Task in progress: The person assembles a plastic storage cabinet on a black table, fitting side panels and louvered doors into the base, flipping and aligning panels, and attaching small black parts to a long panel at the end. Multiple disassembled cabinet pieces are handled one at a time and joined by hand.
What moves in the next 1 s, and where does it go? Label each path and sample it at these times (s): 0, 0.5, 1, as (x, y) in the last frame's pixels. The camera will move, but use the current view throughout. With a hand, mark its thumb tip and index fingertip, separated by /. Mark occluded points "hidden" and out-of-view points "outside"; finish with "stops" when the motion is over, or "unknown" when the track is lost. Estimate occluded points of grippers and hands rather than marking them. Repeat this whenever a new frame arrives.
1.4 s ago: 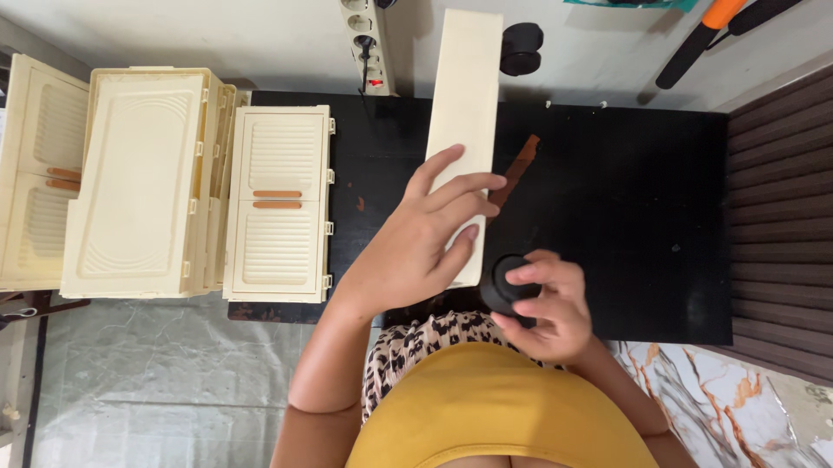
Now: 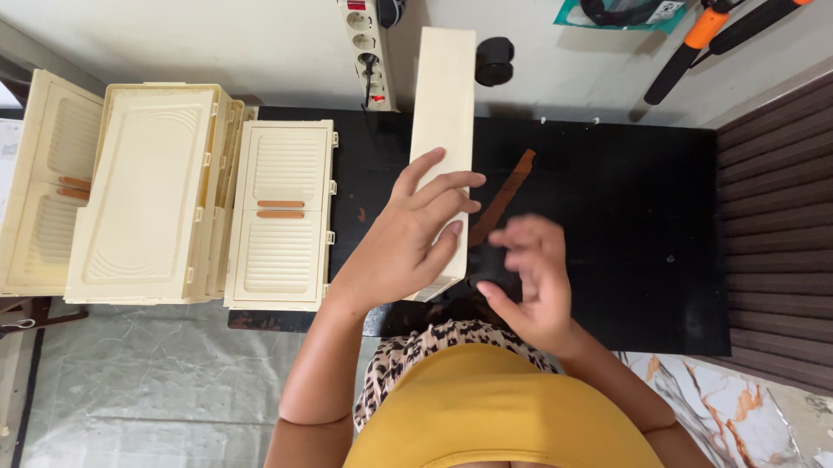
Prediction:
black caster wheel: (495, 270) (500, 248) (508, 268)
left hand: (451, 231)/(471, 217) (462, 230)/(477, 215) (471, 290)/(475, 225)
right hand: (482, 285)/(509, 259) (491, 299)/(486, 241) (483, 295)/(492, 251)

